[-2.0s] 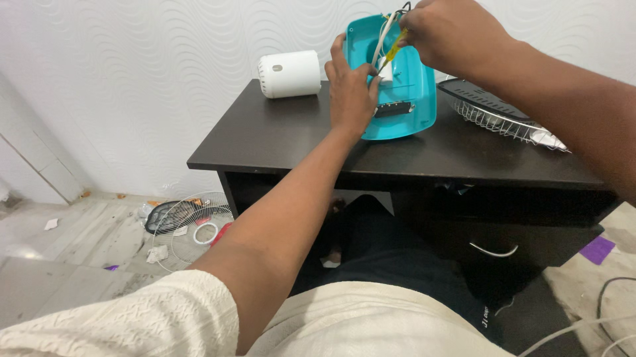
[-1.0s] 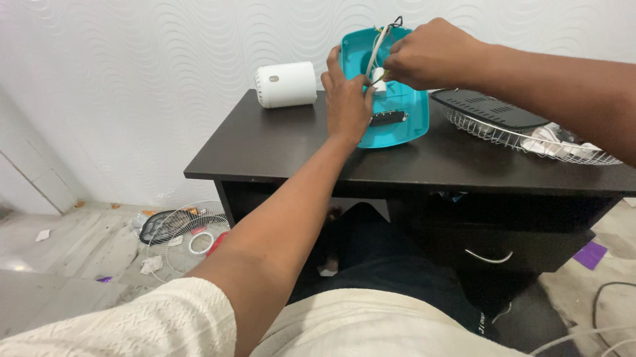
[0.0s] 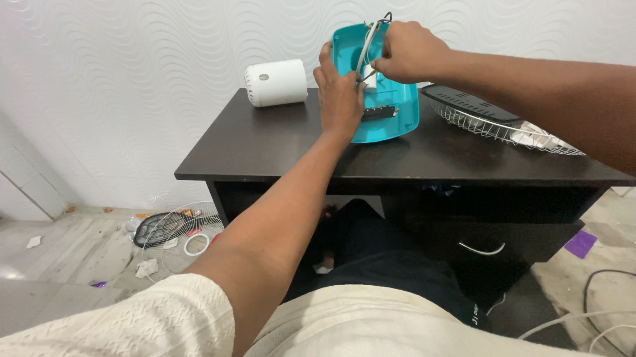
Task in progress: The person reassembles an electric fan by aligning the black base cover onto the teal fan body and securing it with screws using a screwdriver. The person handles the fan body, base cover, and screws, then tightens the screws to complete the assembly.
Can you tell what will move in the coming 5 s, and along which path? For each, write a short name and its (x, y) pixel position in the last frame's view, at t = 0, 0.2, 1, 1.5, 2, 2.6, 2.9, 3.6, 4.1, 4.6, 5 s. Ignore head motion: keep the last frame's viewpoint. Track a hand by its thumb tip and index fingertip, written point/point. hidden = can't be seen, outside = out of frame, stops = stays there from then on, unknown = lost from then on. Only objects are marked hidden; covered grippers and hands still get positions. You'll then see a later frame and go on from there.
yellow-handled screwdriver: (371, 74) (374, 74) (419, 90) (437, 102) (430, 105) (429, 103) (425, 104) (427, 101) (451, 87) (533, 65) (527, 78)
black vented base cover: (470, 104) (470, 104) (470, 104) (470, 104) (470, 104) (470, 104) (470, 104) (470, 104) (470, 104) (470, 104) (501, 100)
teal fan body: (379, 87) (380, 89) (388, 86) (396, 89) (392, 86) (392, 84) (394, 84) (393, 80) (390, 76) stops
left hand: (362, 88)/(358, 86) (362, 88)/(358, 85) (360, 79)/(355, 64) (377, 54)/(378, 50) (364, 59)/(366, 54) (368, 91)/(364, 64) (374, 89)/(371, 58) (366, 87)/(357, 66) (358, 95)/(348, 72) (358, 104)/(352, 73) (437, 127)/(440, 109)
right hand: (379, 68)/(391, 65) (380, 67)/(392, 65) (427, 89)/(422, 109) (417, 116)/(428, 120) (413, 122)/(423, 121) (408, 121)/(422, 121) (408, 125)/(416, 117) (410, 121)/(416, 114) (442, 90)/(432, 105) (523, 78)/(535, 82) (526, 94)/(532, 92)

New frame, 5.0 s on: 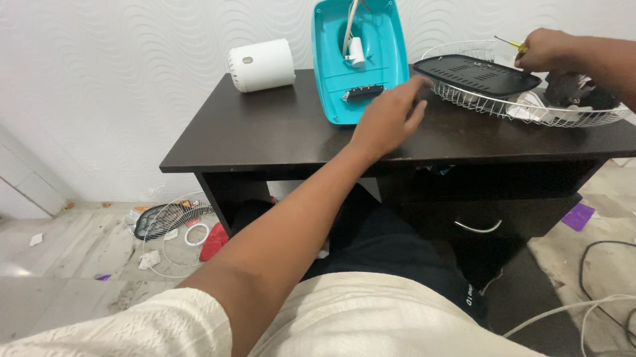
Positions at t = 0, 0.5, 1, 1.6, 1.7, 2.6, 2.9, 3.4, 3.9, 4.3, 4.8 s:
yellow-handled screwdriver: (520, 47) (532, 48) (548, 40) (546, 45) (536, 49) (427, 58) (402, 59) (394, 68) (397, 70) (398, 74) (444, 48)
black vented base cover: (477, 75) (479, 74) (492, 67) (495, 86) (491, 93) (419, 105) (394, 103) (386, 104) (387, 103) (385, 103) (380, 108)
small silver screw: hidden hidden hidden hidden hidden (407, 82) (386, 80) (379, 84) (382, 86) hidden hidden
left hand: (423, 107)/(425, 87) (406, 124)/(412, 105) (408, 132)/(410, 114) (411, 66)/(429, 83) (416, 71)/(428, 85) (365, 97)/(372, 97) (345, 96)/(351, 95) (338, 97)/(344, 96) stops
right hand: (519, 63)/(525, 62) (526, 64)/(534, 72) (542, 61)/(555, 65) (536, 67)/(541, 65) (530, 72)/(534, 70) (418, 82)/(418, 74) (398, 82)/(397, 75) (390, 86)/(386, 80) (394, 88)/(388, 83) (394, 86)/(397, 74) (435, 73)/(436, 64)

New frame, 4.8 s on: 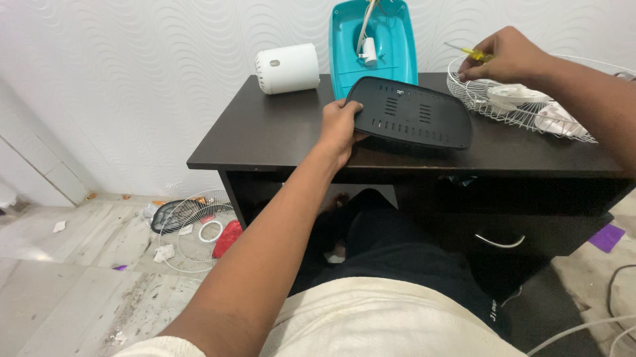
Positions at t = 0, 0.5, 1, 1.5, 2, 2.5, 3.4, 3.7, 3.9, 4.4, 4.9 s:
yellow-handled screwdriver: (474, 54) (437, 87) (437, 88) (459, 52) (430, 111) (404, 98) (419, 108) (414, 111) (413, 114) (395, 129) (408, 130)
black vented base cover: (408, 113) (413, 127) (413, 129) (412, 127) (412, 134) (391, 118) (405, 132) (396, 135) stops
small silver screw: hidden hidden hidden hidden hidden hidden (385, 114) (385, 114) (375, 119) (378, 118) (407, 98)
left hand: (360, 104)/(367, 105) (363, 111)/(369, 113) (364, 111)/(370, 113) (365, 112)/(371, 114) (365, 126)/(366, 126) (347, 111)/(346, 111) (373, 136)/(353, 114) (364, 117)/(360, 108) (372, 117)/(378, 110) (375, 120)/(377, 117) (403, 100)/(401, 94)
right hand: (463, 79)/(465, 70) (439, 101)/(440, 89) (441, 103)/(441, 98) (446, 63)/(461, 54) (419, 123)/(422, 114) (399, 106)/(400, 96) (412, 116)/(413, 106) (406, 122)/(407, 110) (403, 126)/(408, 109) (397, 136)/(400, 128) (415, 110)/(417, 97)

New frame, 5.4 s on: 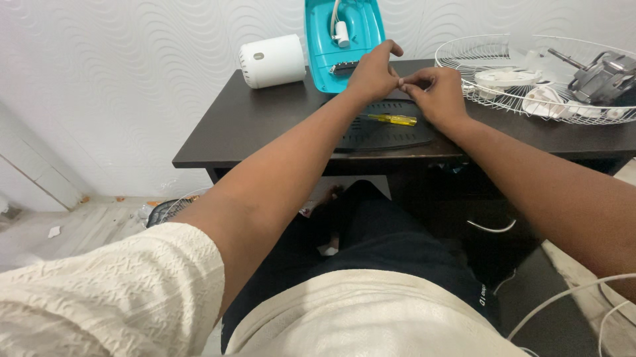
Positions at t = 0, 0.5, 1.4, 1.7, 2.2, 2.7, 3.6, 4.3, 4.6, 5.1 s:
small silver screw: (400, 83) (438, 51) (429, 88) (430, 92) stops
small silver screw: hidden (364, 104) (364, 104) (364, 104) (364, 104) (362, 105) (390, 71) (432, 85) (431, 93) (431, 96)
left hand: (400, 79)/(398, 54) (353, 79)/(351, 63) (322, 82)/(320, 74) (323, 82)/(321, 74) (325, 88)/(324, 79) (342, 89)/(343, 82) (392, 66)/(390, 68) (399, 70)/(393, 60) (379, 76)/(377, 65) (361, 82)/(359, 72)
right hand: (403, 87)/(404, 82) (442, 53)/(441, 51) (432, 92)/(436, 79) (430, 95)/(433, 82) (411, 81)/(409, 74) (364, 108)/(367, 103) (392, 74)/(392, 69) (437, 86)/(440, 78) (437, 99)/(435, 91) (441, 100)/(434, 88)

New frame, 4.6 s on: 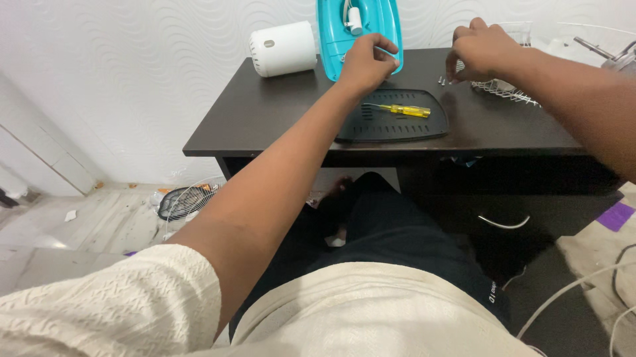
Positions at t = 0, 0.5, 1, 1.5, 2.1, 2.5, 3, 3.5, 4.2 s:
small silver screw: (342, 108) (342, 108) (342, 108) (339, 109) (338, 109) (387, 68) (443, 66) (444, 74) hidden
left hand: (396, 64)/(394, 52) (377, 70)/(376, 60) (333, 78)/(332, 72) (329, 82)/(333, 74) (329, 77)/(333, 69) (336, 75)/(336, 66) (337, 75)/(335, 68) (337, 74)/(335, 66) (325, 69)/(314, 59)
right hand: (455, 89)/(454, 81) (460, 90)/(453, 78) (367, 103)/(366, 97) (342, 110)/(343, 105) (342, 114)/(346, 108) (390, 69)/(391, 64) (450, 67)/(442, 62) (449, 76)/(443, 68) (388, 109)/(397, 99)

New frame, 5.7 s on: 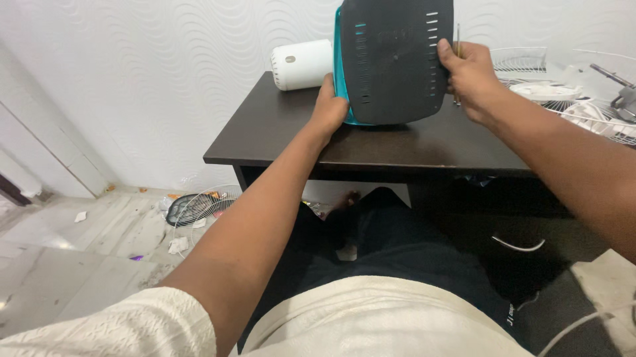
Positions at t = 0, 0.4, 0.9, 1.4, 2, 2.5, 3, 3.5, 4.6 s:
yellow-handled screwdriver: (458, 48) (454, 57) (448, 71) (448, 77) (462, 71) (468, 78) (447, 98) (479, 53) (461, 86)
black vented base cover: (396, 58) (399, 61) (387, 59) (378, 59) (382, 61) (400, 63) (420, 27) (388, 54) (389, 57)
teal fan body: (341, 60) (347, 60) (336, 58) (331, 60) (425, 111) (345, 58) (387, 91) (387, 91) (341, 65)
left hand: (344, 100)/(342, 70) (351, 74)/(349, 76) (362, 86)/(348, 80) (361, 82)/(347, 77) (375, 88)/(358, 80) (364, 73)/(333, 66) (395, 35)/(382, 27) outside/(336, 5) (352, 89)/(336, 68)
right hand: (441, 42)/(431, 63) (446, 50)/(432, 70) (423, 72)/(434, 51) (421, 79)/(427, 48) (428, 72)/(440, 52) (444, 57)/(442, 64) (446, 42)/(448, 56) (444, 51)/(440, 53) (432, 89)/(437, 68)

